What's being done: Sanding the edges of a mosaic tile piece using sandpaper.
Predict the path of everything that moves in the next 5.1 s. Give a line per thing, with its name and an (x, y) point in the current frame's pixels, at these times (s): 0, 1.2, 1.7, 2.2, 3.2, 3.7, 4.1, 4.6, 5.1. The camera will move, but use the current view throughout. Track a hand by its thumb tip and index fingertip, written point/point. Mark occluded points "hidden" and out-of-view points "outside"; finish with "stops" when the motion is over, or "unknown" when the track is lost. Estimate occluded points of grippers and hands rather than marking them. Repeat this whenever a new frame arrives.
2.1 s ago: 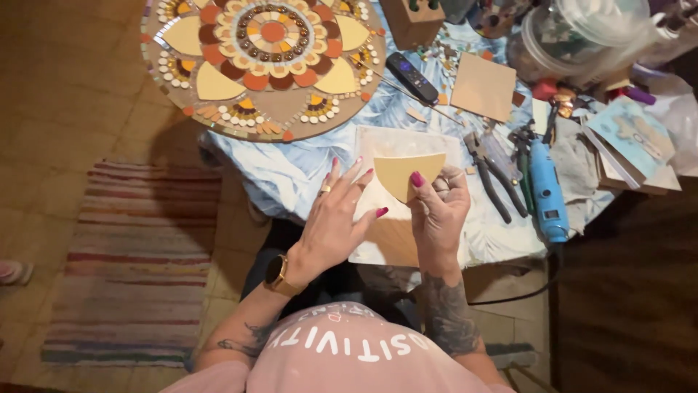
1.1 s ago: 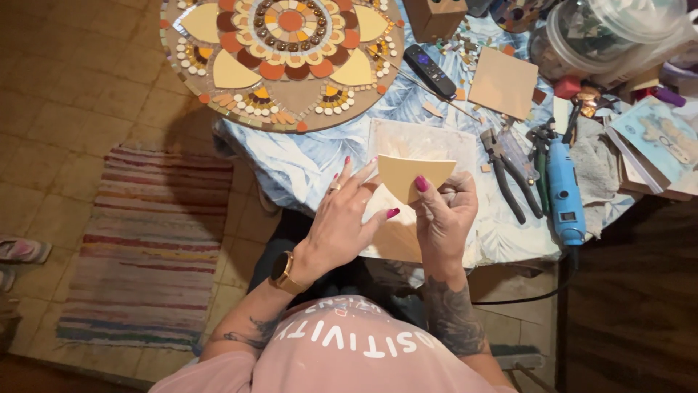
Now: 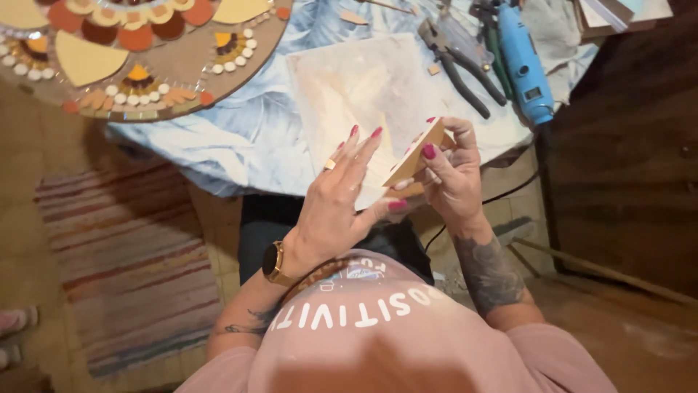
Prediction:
yellow petal-shaped mosaic tile: (416, 156) (430, 173) (435, 175) (439, 185) (441, 178) (440, 174) (439, 162) (440, 159) (436, 168)
left hand: (398, 204)/(380, 137) (412, 211)/(412, 167) (416, 202)/(418, 174) (412, 182)/(416, 171) stops
right hand: (430, 147)/(444, 124) (437, 153)/(436, 145) (438, 165)/(449, 156) (438, 178)/(454, 175) (445, 168)/(457, 167) (444, 162)/(458, 163) (441, 150)/(454, 152) (442, 148)/(455, 149) (441, 154)/(454, 155)

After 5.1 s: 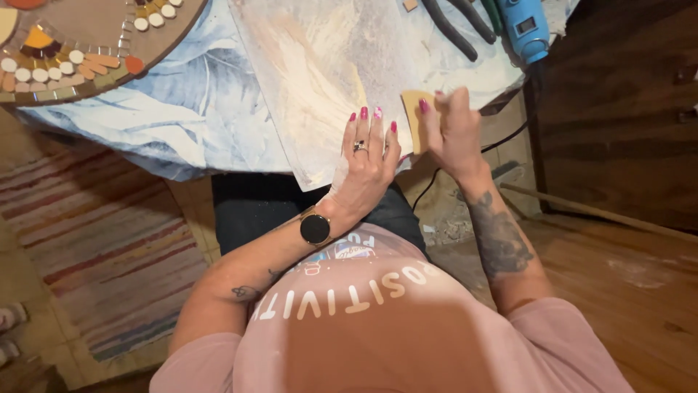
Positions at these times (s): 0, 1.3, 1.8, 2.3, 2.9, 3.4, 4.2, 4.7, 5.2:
yellow petal-shaped mosaic tile: (417, 118) (420, 131) (422, 139) (420, 138) (420, 158) (422, 160) (445, 165) (400, 87) (229, 106)
left hand: (388, 135)/(391, 123) (390, 134)/(394, 121) (391, 135)/(394, 121) (391, 137)/(394, 121) (392, 134)/(395, 120) (393, 133)/(395, 120) (397, 137)/(396, 119) (391, 172)/(354, 102) (201, 145)/(244, 161)
right hand: (421, 101)/(437, 100) (428, 119)/(425, 105) (428, 128)/(424, 114) (427, 126)/(422, 113) (430, 144)/(425, 131) (432, 150)/(428, 139) (457, 148)/(451, 131) (437, 83)/(442, 57) (265, 118)/(286, 99)

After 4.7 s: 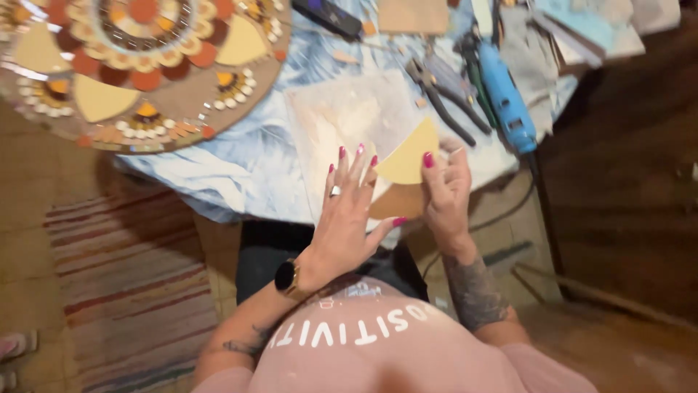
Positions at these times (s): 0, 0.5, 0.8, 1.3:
yellow petal-shaped mosaic tile: (411, 157) (295, 157) (271, 162) (262, 160)
left hand: (401, 218)/(378, 164) (277, 178)/(299, 194) (259, 174)/(286, 199) (246, 170)/(282, 178)
right hand: (438, 156)/(441, 140) (315, 168)/(331, 157) (277, 203)/(280, 132) (330, 153)/(330, 101)

